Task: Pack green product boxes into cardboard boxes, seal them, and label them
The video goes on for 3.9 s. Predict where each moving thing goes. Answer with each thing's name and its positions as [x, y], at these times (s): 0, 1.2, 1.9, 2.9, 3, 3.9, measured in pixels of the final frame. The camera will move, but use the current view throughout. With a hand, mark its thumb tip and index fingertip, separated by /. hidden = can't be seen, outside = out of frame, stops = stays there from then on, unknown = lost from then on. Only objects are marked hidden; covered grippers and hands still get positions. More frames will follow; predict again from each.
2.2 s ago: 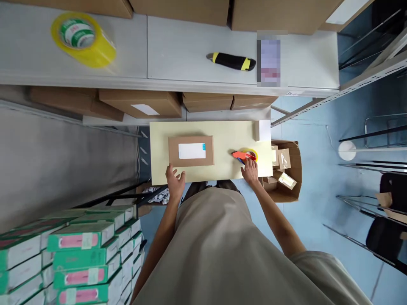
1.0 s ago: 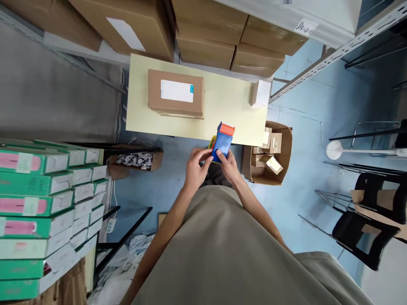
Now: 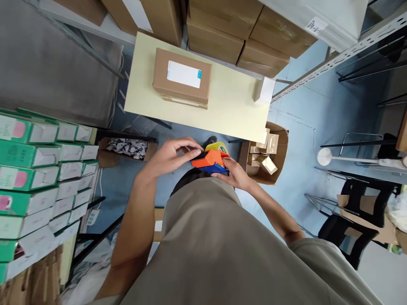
small brown cardboard box with white label: [182, 78] [182, 78] [182, 78] [183, 62] [183, 63] hidden
orange and blue tape dispenser: [212, 160] [239, 128] [229, 119] [218, 127] [228, 129] [194, 115]
left hand: [204, 153]/[202, 152] [191, 113]/[190, 115] [182, 102]/[178, 100] [187, 86]/[179, 80] [187, 87]/[179, 80] unknown
right hand: [211, 176]/[215, 170] [232, 132]/[239, 131] [223, 121]/[229, 120] [217, 129]/[218, 128] [225, 129]/[226, 129] [197, 122]/[193, 122]

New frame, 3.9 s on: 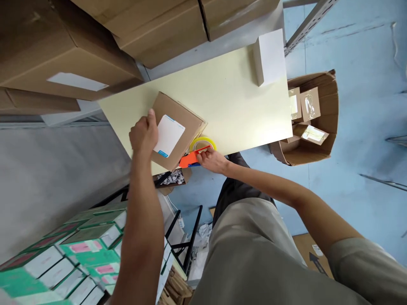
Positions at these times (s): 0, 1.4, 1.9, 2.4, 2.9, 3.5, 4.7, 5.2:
small brown cardboard box with white label: hidden [148, 139] [153, 135] [152, 135] [147, 134] [143, 131] [143, 139] [156, 142]
orange and blue tape dispenser: [196, 153] [199, 146] [226, 139] [205, 117] [207, 108] [210, 96] stops
right hand: [203, 157]/[200, 157] [207, 149]/[201, 147] [226, 142]/[222, 137] [197, 130]/[202, 128] unknown

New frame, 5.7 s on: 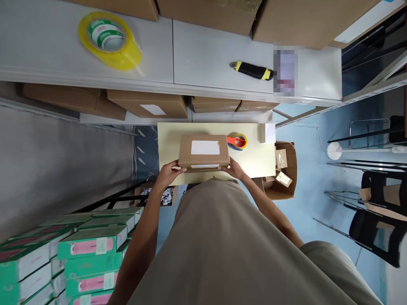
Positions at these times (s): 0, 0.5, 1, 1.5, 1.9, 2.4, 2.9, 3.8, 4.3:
orange and blue tape dispenser: [237, 141] [237, 141] [234, 139] [237, 120] [195, 52] [197, 66] stops
left hand: [189, 167]/[185, 164] [179, 174]/[178, 161] [205, 148]/[208, 143] [236, 133]/[231, 130] [205, 111]/[202, 103] [208, 152]/[209, 147] [243, 142]/[240, 141] [260, 141]/[259, 138] [262, 137]/[261, 137]
right hand: [218, 168]/[220, 157] [232, 159]/[231, 149] [235, 147]/[234, 143] [239, 131]/[236, 129] [196, 74]/[197, 60] [212, 86]/[213, 68] [266, 139]/[263, 138] [270, 138]/[268, 139] [274, 136]/[271, 137]

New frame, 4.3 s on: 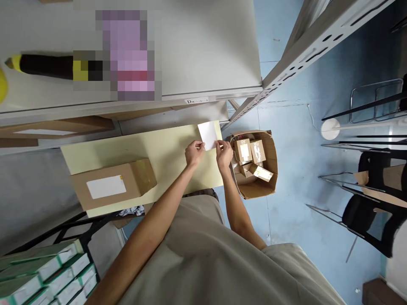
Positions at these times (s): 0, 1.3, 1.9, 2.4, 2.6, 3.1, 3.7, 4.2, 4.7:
white adhesive label: [207, 135] [205, 114] [209, 118] [206, 122] [205, 124] [158, 176] [47, 215] [1, 242] outside
left hand: [203, 144]/[203, 144] [208, 144]/[206, 134] [211, 145]/[206, 133] [214, 143]/[208, 133] [207, 145]/[205, 140] [149, 197]/[158, 189] [13, 248]/[58, 226] outside/[6, 236] outside/[10, 282]
right hand: [217, 142]/[216, 142] [208, 102]/[214, 110] [215, 103]/[217, 108] unknown

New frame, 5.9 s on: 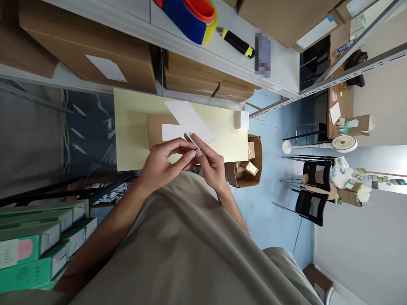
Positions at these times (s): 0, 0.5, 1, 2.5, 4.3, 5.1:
white adhesive label: [190, 122] [194, 142] [185, 159] [184, 148] [150, 139] [181, 145]
left hand: [200, 153]/[196, 150] [196, 150]/[191, 140] [191, 145]/[186, 140] [186, 148]/[187, 148] [137, 158]/[141, 157] [168, 144]/[166, 146]
right hand: [195, 149]/[185, 135] [198, 147]/[189, 146] [186, 154]/[190, 158] [184, 150]/[182, 153] [151, 120]/[156, 132] [192, 142]/[195, 143]

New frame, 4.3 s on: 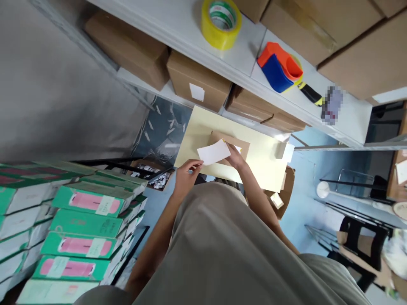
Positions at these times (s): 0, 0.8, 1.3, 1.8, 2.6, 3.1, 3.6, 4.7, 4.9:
white adhesive label: [214, 152] [230, 161] [229, 156] [227, 150] stops
left hand: [202, 165]/[203, 164] [221, 158]/[218, 158] [219, 151]/[216, 152] [217, 146]/[216, 147] [216, 147]/[215, 148] [216, 147]/[215, 148] [217, 146]/[216, 148] [214, 145]/[213, 145] [213, 147]/[213, 144]
right hand: [221, 139]/[217, 147] [240, 162]/[241, 163] [242, 157]/[241, 160] unknown

